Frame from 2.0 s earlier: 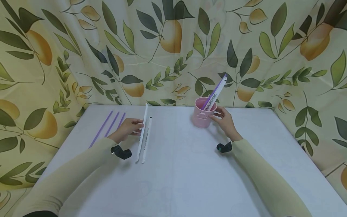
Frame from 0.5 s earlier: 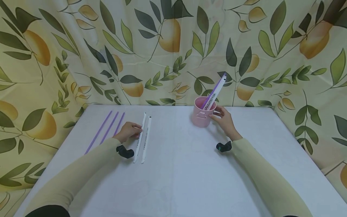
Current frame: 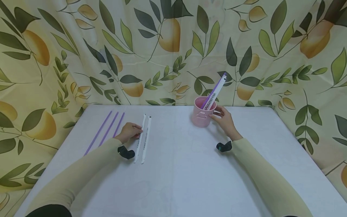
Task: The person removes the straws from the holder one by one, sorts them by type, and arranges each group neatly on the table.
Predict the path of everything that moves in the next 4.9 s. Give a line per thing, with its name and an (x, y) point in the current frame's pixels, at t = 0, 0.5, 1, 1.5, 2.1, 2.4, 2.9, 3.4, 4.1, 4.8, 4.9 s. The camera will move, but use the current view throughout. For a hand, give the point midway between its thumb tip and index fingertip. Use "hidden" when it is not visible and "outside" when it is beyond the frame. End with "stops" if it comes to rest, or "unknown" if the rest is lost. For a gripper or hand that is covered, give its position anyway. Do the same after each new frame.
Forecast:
left hand: (148, 131) (148, 130) (148, 130) (148, 130) (146, 121) (149, 116) (158, 111) (175, 100) (205, 92) (219, 94) (220, 95)

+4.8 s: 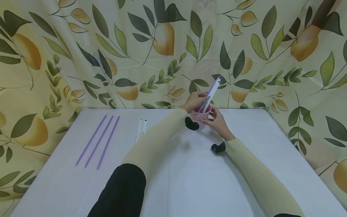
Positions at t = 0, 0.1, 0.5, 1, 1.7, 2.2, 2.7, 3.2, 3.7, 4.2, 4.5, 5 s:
white paper-wrapped straw: (210, 98) (210, 98) (213, 102) (213, 105) (209, 98) (207, 90) (198, 78) (187, 82) (170, 97) (154, 108) (149, 116) (150, 130)
left hand: (214, 96) (215, 98) (218, 103) (219, 108) (216, 102) (214, 91) (207, 77) (195, 80) (178, 93) (162, 103) (156, 111) (158, 123)

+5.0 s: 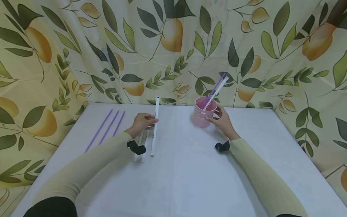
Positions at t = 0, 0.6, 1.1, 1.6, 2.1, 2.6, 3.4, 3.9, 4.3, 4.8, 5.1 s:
white paper-wrapped straw: (156, 126) (156, 135) (154, 138) (152, 139) (151, 139) (150, 143) stops
left hand: (163, 119) (163, 128) (162, 131) (160, 131) (160, 131) (160, 126) (161, 115) (166, 107) (178, 97) (200, 90) (210, 91)

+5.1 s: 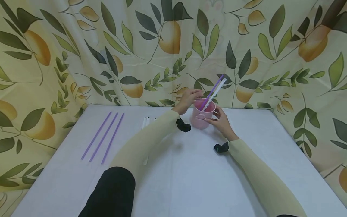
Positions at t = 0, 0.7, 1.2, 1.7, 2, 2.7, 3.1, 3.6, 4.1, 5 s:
white paper-wrapped straw: (213, 97) (213, 96) (215, 98) (217, 105) (216, 104) (214, 94) (209, 84) (202, 77) (190, 84) (171, 109)
left hand: (209, 92) (217, 98) (218, 100) (221, 107) (222, 107) (219, 98) (215, 87) (209, 76) (197, 82) (177, 104)

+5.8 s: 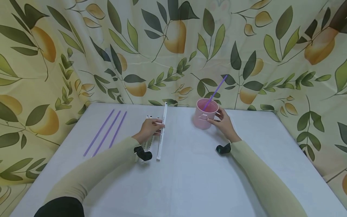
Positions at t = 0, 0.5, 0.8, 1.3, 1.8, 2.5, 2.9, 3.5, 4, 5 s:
white paper-wrapped straw: (163, 131) (161, 136) (160, 137) (160, 139) stops
left hand: (170, 124) (169, 129) (168, 130) (168, 132) (168, 132) (165, 128) (165, 121) (185, 100) (200, 92) (219, 96)

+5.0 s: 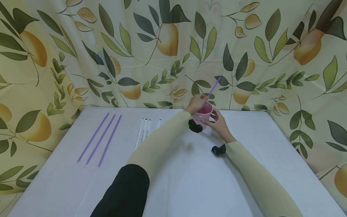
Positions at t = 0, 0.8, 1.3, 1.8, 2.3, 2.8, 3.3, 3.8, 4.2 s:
purple plastic straw: (208, 96) (215, 107) (214, 101) (209, 89) (198, 81) (182, 81) (155, 100) (124, 109) (101, 113)
left hand: (213, 97) (220, 108) (219, 105) (215, 94) (205, 82) (189, 81) (162, 97) (131, 105) (109, 107)

